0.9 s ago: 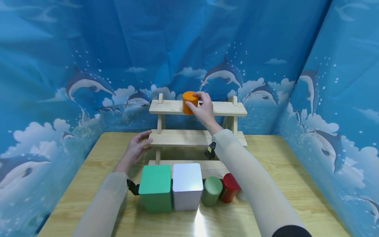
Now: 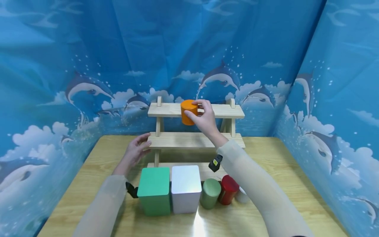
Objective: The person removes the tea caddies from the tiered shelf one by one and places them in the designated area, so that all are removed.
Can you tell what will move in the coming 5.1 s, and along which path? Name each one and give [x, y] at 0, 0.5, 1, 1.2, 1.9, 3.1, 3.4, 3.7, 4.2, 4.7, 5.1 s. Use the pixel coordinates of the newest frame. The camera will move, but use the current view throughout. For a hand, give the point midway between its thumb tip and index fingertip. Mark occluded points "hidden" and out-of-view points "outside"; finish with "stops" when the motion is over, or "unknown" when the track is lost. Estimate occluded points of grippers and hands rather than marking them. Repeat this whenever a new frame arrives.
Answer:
orange cylindrical tea caddy: [189, 113] [191, 116] [197, 121] [200, 122] [213, 127] [234, 138] [239, 142] [244, 145] [251, 151] [256, 158] [261, 164]
right hand: [188, 107] [191, 111] [198, 115] [201, 117] [215, 123] [239, 134] [244, 138] [249, 142] [256, 149] [262, 157] [266, 163]

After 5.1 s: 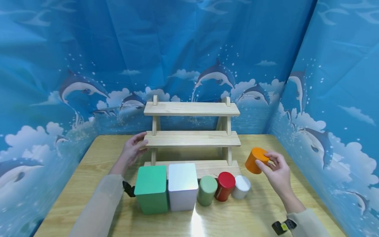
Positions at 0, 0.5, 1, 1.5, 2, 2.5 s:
orange cylindrical tea caddy: [256, 161] [261, 169] [262, 177] [259, 183] stops
right hand: [261, 159] [266, 167] [266, 174] [262, 181] [261, 182] [260, 186]

